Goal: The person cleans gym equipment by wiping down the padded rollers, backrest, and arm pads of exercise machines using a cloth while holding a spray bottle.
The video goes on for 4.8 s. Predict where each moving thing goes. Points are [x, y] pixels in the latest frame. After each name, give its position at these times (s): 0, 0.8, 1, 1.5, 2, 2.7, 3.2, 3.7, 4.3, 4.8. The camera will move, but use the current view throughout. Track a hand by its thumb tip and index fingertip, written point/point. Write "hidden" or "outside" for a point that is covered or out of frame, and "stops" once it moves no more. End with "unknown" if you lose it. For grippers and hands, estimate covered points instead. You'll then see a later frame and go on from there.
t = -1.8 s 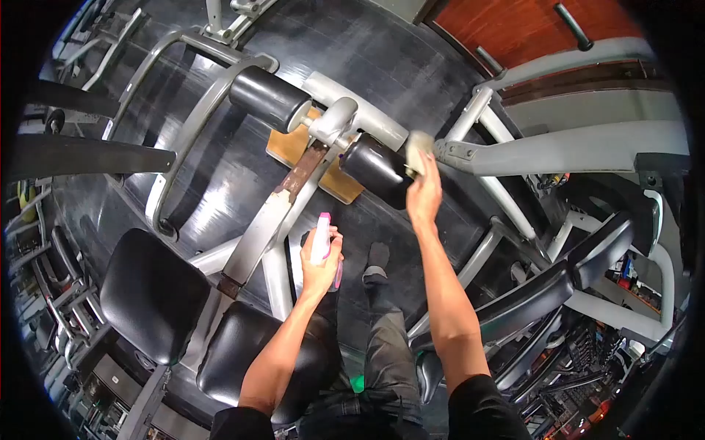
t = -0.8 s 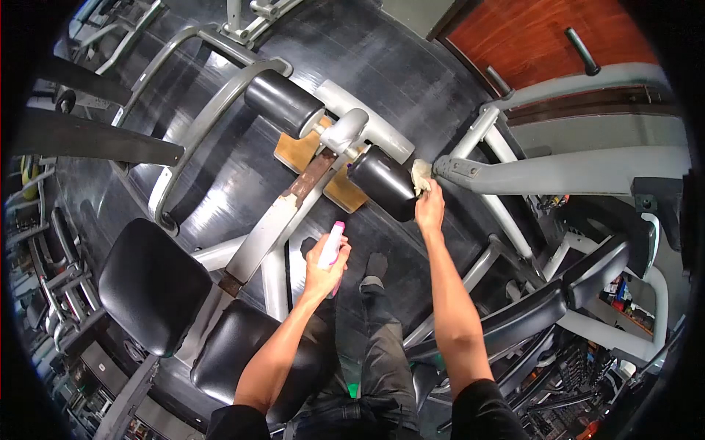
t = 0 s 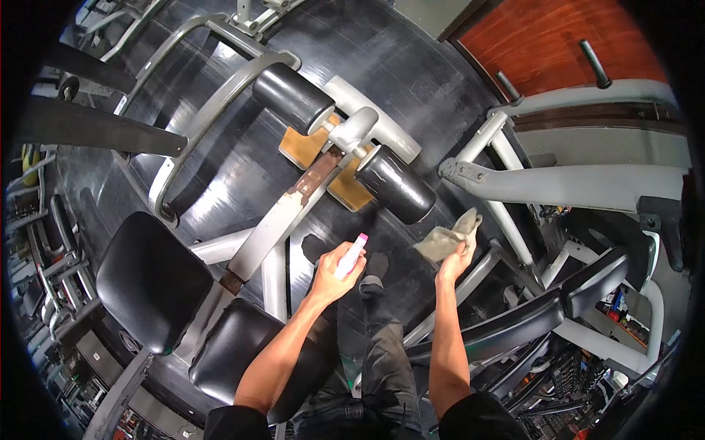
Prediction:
spray bottle with white and pink nozzle: [350, 257] [343, 251] [342, 251] [338, 250] [340, 250] [336, 248] [338, 250] [334, 248] stops
beige cleaning cloth: [449, 238] [441, 210] [434, 201] [426, 235] [351, 159] [456, 213] [390, 151] [407, 169] [440, 197] [393, 168]
left hand: [363, 260]/[361, 254] [357, 252]/[355, 246] [356, 251]/[354, 246] [355, 249]/[352, 244] [355, 251]/[353, 246] [353, 248]/[351, 242] [355, 251]/[353, 245] [350, 248]/[347, 242] stops
right hand: [461, 242]/[469, 232] [445, 236]/[440, 215] [439, 231]/[439, 202] [423, 250]/[416, 245] [372, 175]/[352, 159] [470, 219]/[472, 206] [385, 162]/[387, 141] [418, 196]/[401, 180] [445, 216]/[445, 195] [392, 189]/[380, 163]

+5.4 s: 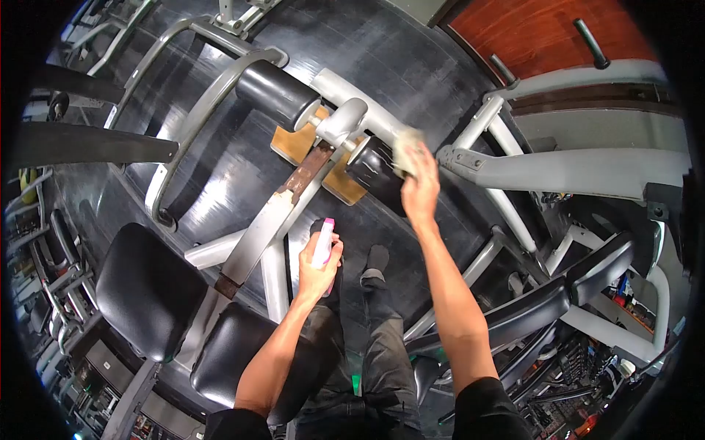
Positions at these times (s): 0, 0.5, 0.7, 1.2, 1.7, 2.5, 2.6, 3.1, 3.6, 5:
spray bottle with white and pink nozzle: [323, 245] [318, 243] [320, 244] [328, 251] [323, 246] [326, 249] [327, 249] [325, 247] [322, 247] [310, 175]
beige cleaning cloth: [408, 152] [407, 176] [434, 186] [426, 188] [377, 154] [418, 145] [391, 137] [382, 159] [415, 140] [391, 148]
left hand: [340, 245]/[337, 239] [336, 241]/[331, 235] [338, 243]/[334, 237] [345, 249]/[343, 244] [341, 246]/[337, 240] [344, 248]/[341, 243] [344, 249]/[340, 243] [343, 247]/[339, 241] [340, 246]/[337, 240] [325, 176]/[322, 174]
right hand: [414, 176]/[408, 149] [416, 207]/[399, 185] [438, 185]/[436, 171] [428, 210]/[426, 186] [385, 180]/[371, 157] [424, 163]/[431, 137] [399, 156]/[402, 125] [402, 184]/[392, 154] [416, 151]/[421, 134] [399, 164]/[403, 140]

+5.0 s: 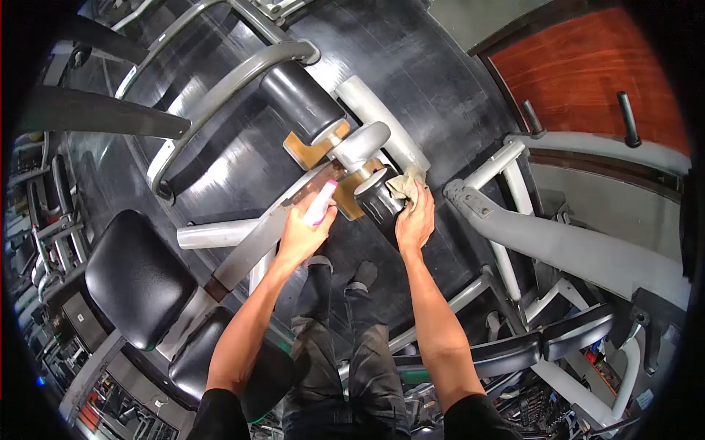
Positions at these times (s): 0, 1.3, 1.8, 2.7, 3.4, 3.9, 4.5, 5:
spray bottle with white and pink nozzle: [319, 205] [330, 203] [306, 233] [284, 249] [286, 242] [287, 246] [284, 243] [280, 241]
beige cleaning cloth: [405, 186] [406, 184] [394, 150] [360, 124] [367, 136] [379, 118] [365, 116] [320, 212]
left hand: [334, 209]/[332, 205] [343, 208]/[340, 202] [323, 235]/[321, 230] [299, 249]/[298, 241] [303, 239]/[302, 233] [307, 243]/[305, 235] [303, 238]/[301, 231] [300, 235]/[298, 228]
right hand: [409, 203]/[419, 182] [410, 206]/[417, 181] [398, 175]/[400, 145] [369, 141]/[367, 115] [377, 158]/[375, 131] [386, 123]/[384, 120] [377, 123]/[377, 115] [340, 219]/[330, 200]

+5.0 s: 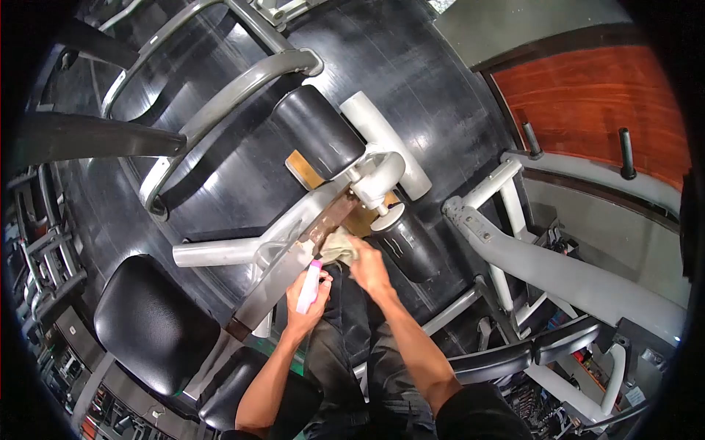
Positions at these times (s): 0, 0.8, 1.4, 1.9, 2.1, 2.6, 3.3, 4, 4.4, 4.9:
spray bottle with white and pink nozzle: [308, 287] [296, 280] [278, 210] [255, 217] [245, 218] [246, 209] [241, 202] [234, 202] [245, 204] [254, 210]
beige cleaning cloth: [338, 247] [356, 233] [385, 197] [409, 169] [349, 96] [326, 150] [305, 134] [298, 105] [384, 142] [323, 119]
left hand: [328, 281]/[326, 273] [318, 273]/[316, 265] [296, 210]/[295, 211] [278, 218]/[275, 214] [268, 219]/[267, 215] [261, 206]/[261, 201] [258, 203]/[258, 196] [252, 196]/[253, 189] [264, 203]/[263, 200] [273, 211]/[274, 207]
right hand: [358, 255]/[348, 235] [379, 242]/[359, 225] unknown

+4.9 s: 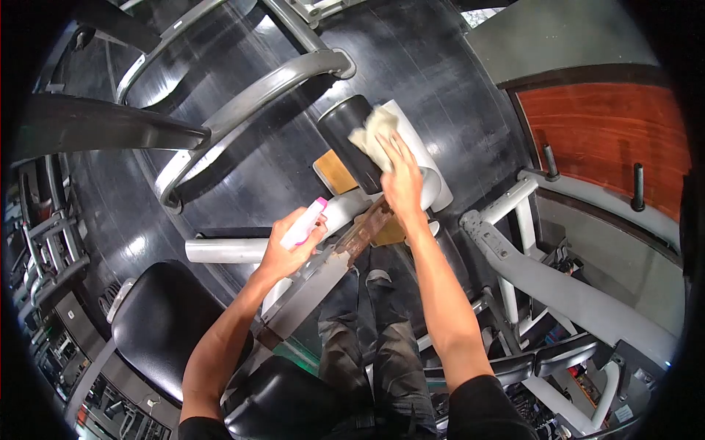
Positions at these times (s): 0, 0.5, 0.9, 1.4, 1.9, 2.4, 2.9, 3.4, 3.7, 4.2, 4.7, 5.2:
spray bottle with white and pink nozzle: [304, 224] [303, 223] [301, 221] [299, 221] [289, 213] [290, 214] [284, 211] [288, 212] [288, 210] [291, 212] stops
beige cleaning cloth: [376, 135] [363, 102] [423, 160] [396, 150] [399, 135] [388, 130] [342, 125] [366, 155] [334, 119] [388, 185] [339, 105] [417, 163]
left hand: [325, 228]/[325, 223] [325, 227]/[325, 220] [321, 225]/[320, 219] [319, 224]/[319, 218] [311, 214]/[309, 210] [310, 216]/[308, 207] [303, 215]/[304, 203] [307, 215]/[307, 205] [307, 214]/[307, 205] [309, 218]/[310, 206] [311, 218]/[311, 212] [313, 218]/[313, 211]
right hand: [393, 173]/[380, 137] [385, 117]/[377, 90] [433, 166]/[426, 151] [410, 185]/[401, 151] [403, 147]/[399, 130] [404, 155]/[402, 126] [359, 155]/[337, 132] [389, 165]/[387, 142] [344, 128]/[351, 93] [403, 210]/[387, 176] [345, 125]/[343, 94] [421, 165]/[433, 150]

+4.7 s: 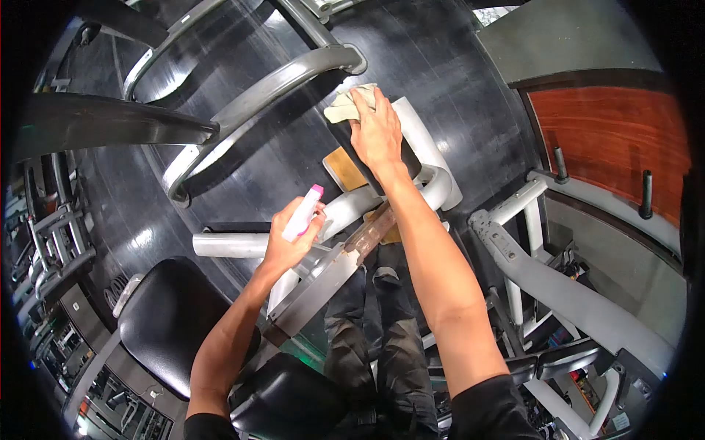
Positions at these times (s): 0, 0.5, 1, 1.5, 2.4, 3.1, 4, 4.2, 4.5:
beige cleaning cloth: [351, 103] [429, 163] [365, 138] [398, 109] [380, 94] [435, 169] [390, 161] [427, 179] [357, 88]
right hand: [357, 123]/[356, 92] [433, 165]/[445, 151] [385, 165]/[362, 133] [407, 129]/[409, 95] [394, 114]/[391, 85] [442, 168]/[452, 153] [412, 185]/[392, 157] [434, 191]/[434, 168] [366, 100]/[366, 84]

